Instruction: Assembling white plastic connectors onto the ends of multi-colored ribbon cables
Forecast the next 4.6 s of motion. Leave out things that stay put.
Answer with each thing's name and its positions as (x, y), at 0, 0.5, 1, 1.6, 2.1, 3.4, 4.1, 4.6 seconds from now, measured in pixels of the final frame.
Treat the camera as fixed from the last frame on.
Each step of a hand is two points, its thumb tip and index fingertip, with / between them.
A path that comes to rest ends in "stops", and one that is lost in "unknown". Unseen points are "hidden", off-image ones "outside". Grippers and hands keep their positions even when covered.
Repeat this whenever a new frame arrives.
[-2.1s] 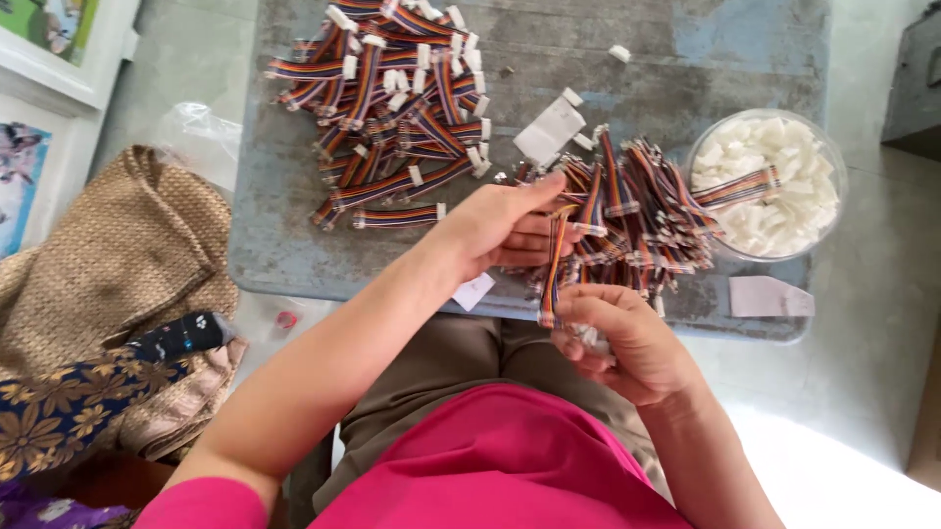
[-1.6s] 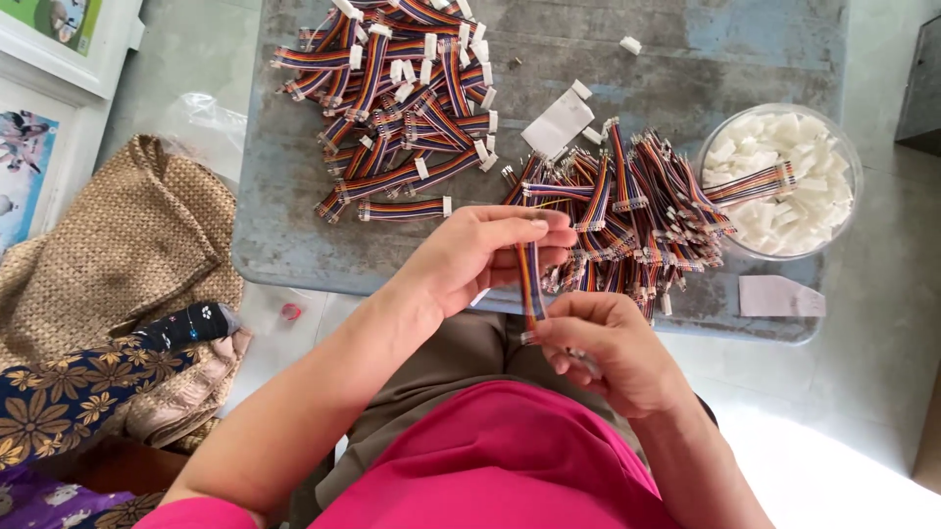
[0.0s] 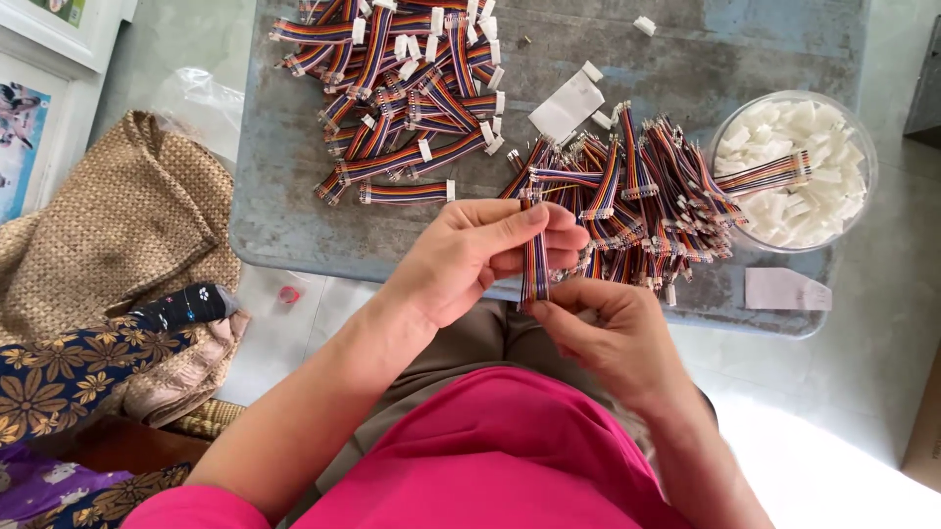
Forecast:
multi-colored ribbon cable: (534, 250) (529, 322) (510, 302) (513, 295) (509, 293) (492, 301) (498, 297) (509, 274)
white plastic connector: hidden hidden hidden (561, 278) (557, 285) (562, 295) (557, 289) (544, 291)
left hand: (546, 211)/(573, 219) (576, 300)/(588, 307) (558, 273)/(566, 275) (550, 294)/(562, 301) (549, 303)/(557, 313) (540, 308)/(538, 318) (534, 302)/(546, 309) (533, 296)/(540, 306)
right hand: (539, 312)/(535, 316) (574, 259)/(560, 256) (587, 243)/(562, 244) (573, 269)/(554, 242) (558, 299)/(553, 273) (573, 300)/(564, 279) (562, 293)/(560, 276) (543, 301)/(549, 285)

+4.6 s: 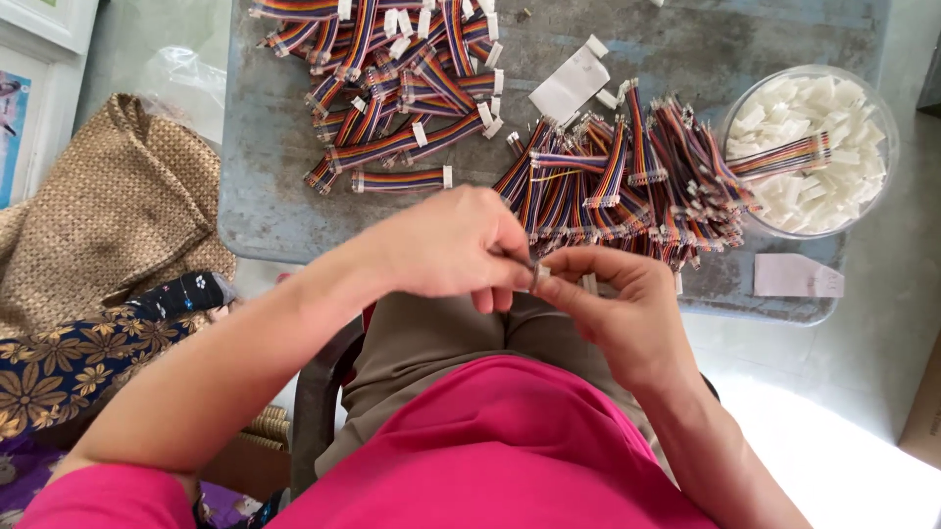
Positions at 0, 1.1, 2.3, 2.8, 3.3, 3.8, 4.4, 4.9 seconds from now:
multi-colored ribbon cable: (503, 259) (374, 141) stops
multi-colored ribbon cable: (613, 168) (613, 168) (534, 300) (514, 306) (509, 275) (512, 297) (488, 294) (490, 288)
white plastic connector: (541, 275) hidden (425, 145) stops
white plastic connector: hidden hidden hidden hidden (563, 260) (551, 278) (562, 275) (562, 279)
left hand: (529, 281)/(537, 291) (557, 164)/(545, 152) (575, 278)/(582, 286) (571, 273)/(580, 281) (543, 282)/(552, 292) (552, 311)/(558, 322) (542, 298)/(538, 309) (533, 289)/(535, 305)
right hand: (540, 285)/(547, 268) (610, 231)/(584, 236) (581, 236)/(566, 233) (580, 236)/(564, 253) (577, 244)/(558, 231) (560, 287)/(550, 262) (571, 293)/(560, 269) (571, 291)/(563, 268)

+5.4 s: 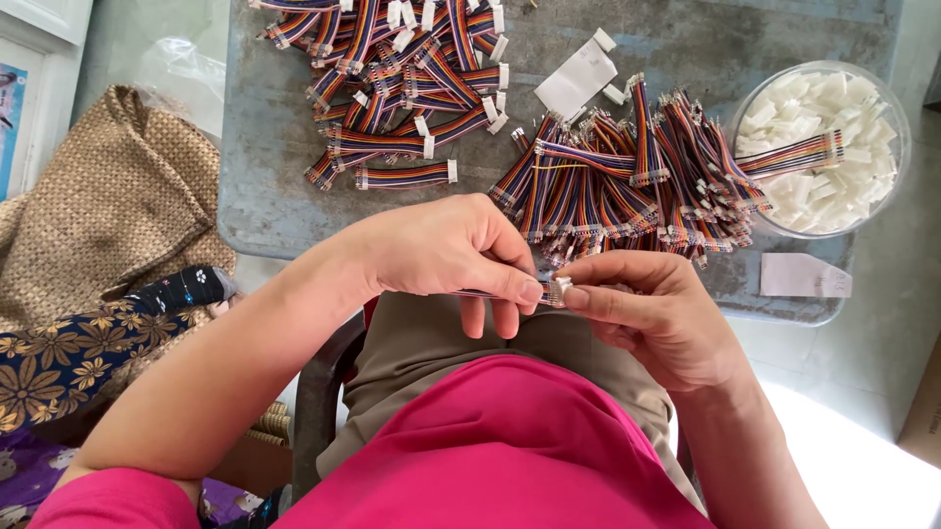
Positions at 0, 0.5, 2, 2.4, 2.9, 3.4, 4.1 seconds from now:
multi-colored ribbon cable: (493, 292) (491, 290) (512, 269) (516, 262) (506, 248) (533, 234) (533, 238)
white plastic connector: (562, 289) (561, 282) (550, 262) (547, 264) (539, 255) (556, 240) (547, 241)
left hand: (532, 301)/(530, 316) (535, 295)/(536, 310) (523, 273)/(534, 303) (517, 268)/(508, 283) (518, 262)/(509, 282) (524, 245)/(526, 225) (519, 250)/(527, 237)
right hand: (570, 300)/(565, 276) (570, 293)/(564, 272) (548, 267)/(551, 256) (544, 269)/(548, 255) (531, 262)/(536, 248) (561, 247)/(560, 234) (548, 250)/(544, 238)

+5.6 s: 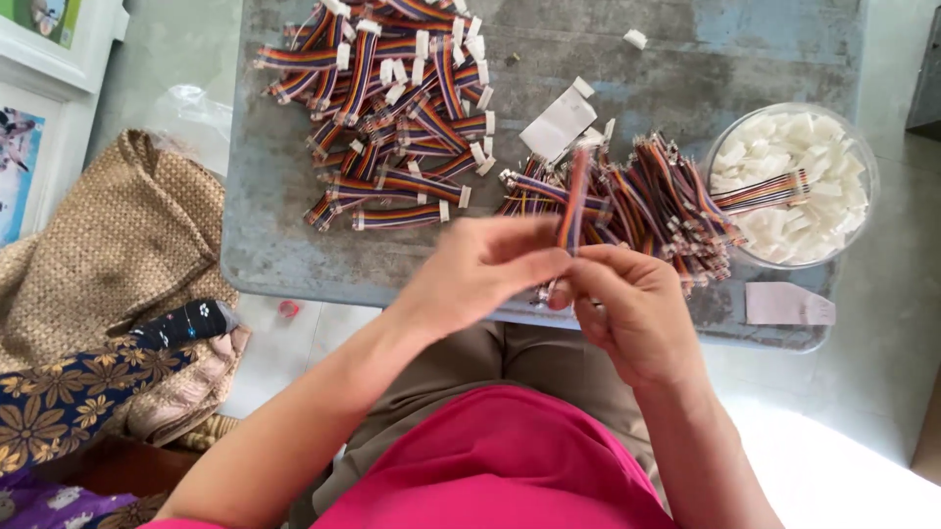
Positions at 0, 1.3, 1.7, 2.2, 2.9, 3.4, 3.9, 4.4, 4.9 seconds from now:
multi-colored ribbon cable: (575, 206) (516, 269) (513, 263) (508, 270) (505, 277) (484, 284) (480, 281) (491, 272) (479, 277)
white plastic connector: hidden hidden hidden (567, 228) (552, 254) (553, 264) (550, 262) (540, 269) (540, 270)
left hand: (578, 263)/(594, 253) (563, 253)/(568, 261) (549, 260)/(558, 267) (549, 273)/(554, 278) (552, 279)/(555, 287) (529, 281)/(529, 288) (532, 280)/(531, 287) (524, 277)/(530, 287) (518, 265)/(518, 281)
right hand: (568, 264)/(558, 260) (588, 236)/(576, 202) (571, 235)/(563, 221) (572, 216)/(558, 215) (562, 257)/(549, 235) (566, 269)/(554, 243) (564, 269)/(553, 245) (537, 273)/(541, 255) (544, 273)/(544, 254)

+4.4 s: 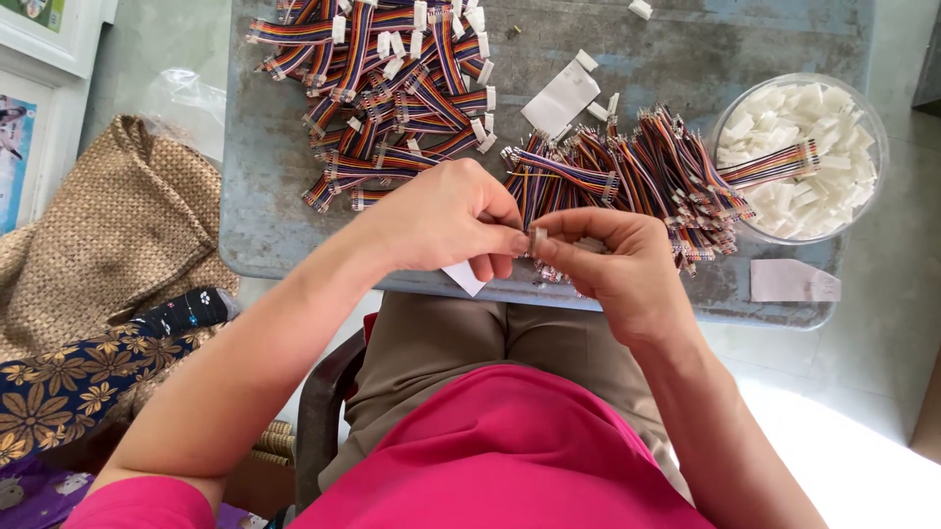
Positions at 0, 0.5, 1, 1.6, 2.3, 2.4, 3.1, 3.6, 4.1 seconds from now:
multi-colored ribbon cable: (488, 242) (476, 246) (497, 242) (492, 227) (394, 178) (393, 179) (380, 187) stops
multi-colored ribbon cable: (560, 169) (560, 169) (560, 169) (560, 169) (563, 170) (569, 174) (553, 183) (528, 220) (525, 293)
white plastic connector: (538, 240) (538, 240) (546, 234) (537, 236) (486, 213) (479, 210) (429, 188) stops
left hand: (522, 249)/(528, 259) (516, 234)/(515, 251) (514, 252)/(512, 275) (516, 240)/(509, 259) (434, 185)/(436, 134) (462, 187)/(463, 158) (569, 227)/(591, 215) (531, 177)/(557, 172) (567, 269)/(582, 270)
right hand: (536, 245)/(540, 228) (542, 245)/(542, 226) (549, 242)/(547, 222) (528, 245)/(535, 228) (596, 203)/(594, 183) (594, 203)/(606, 184) (559, 252)/(558, 256) (540, 276)/(543, 286) (586, 216)/(565, 236)

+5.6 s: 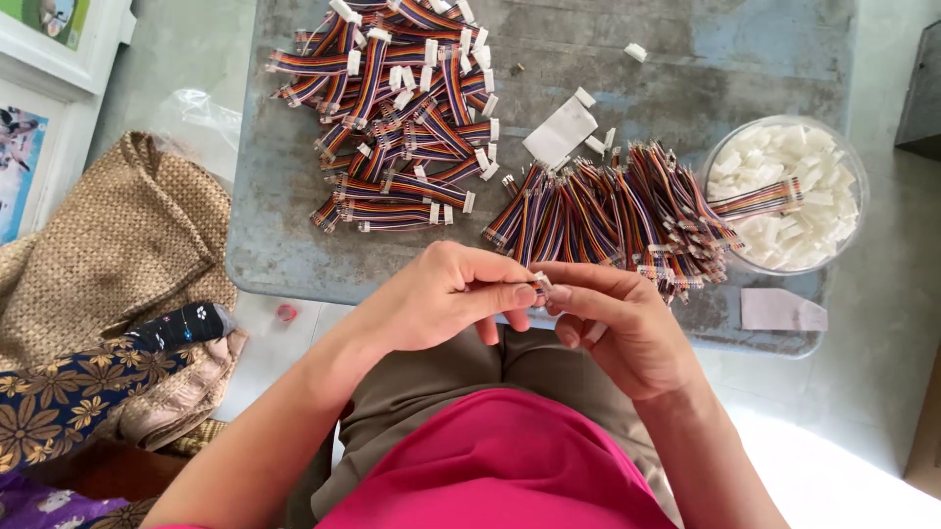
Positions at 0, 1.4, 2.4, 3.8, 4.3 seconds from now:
multi-colored ribbon cable: (500, 294) (482, 308) (497, 294) stops
white plastic connector: (541, 279) (554, 297) (539, 293) stops
left hand: (533, 297)/(541, 312) (530, 314)/(525, 328) (523, 304)/(532, 316) (517, 302)/(522, 325) (517, 295)/(514, 319)
right hand: (554, 298)/(539, 268) (561, 311)/(549, 281) (539, 297)/(540, 281) (547, 295)/(543, 275) (543, 304)/(544, 287)

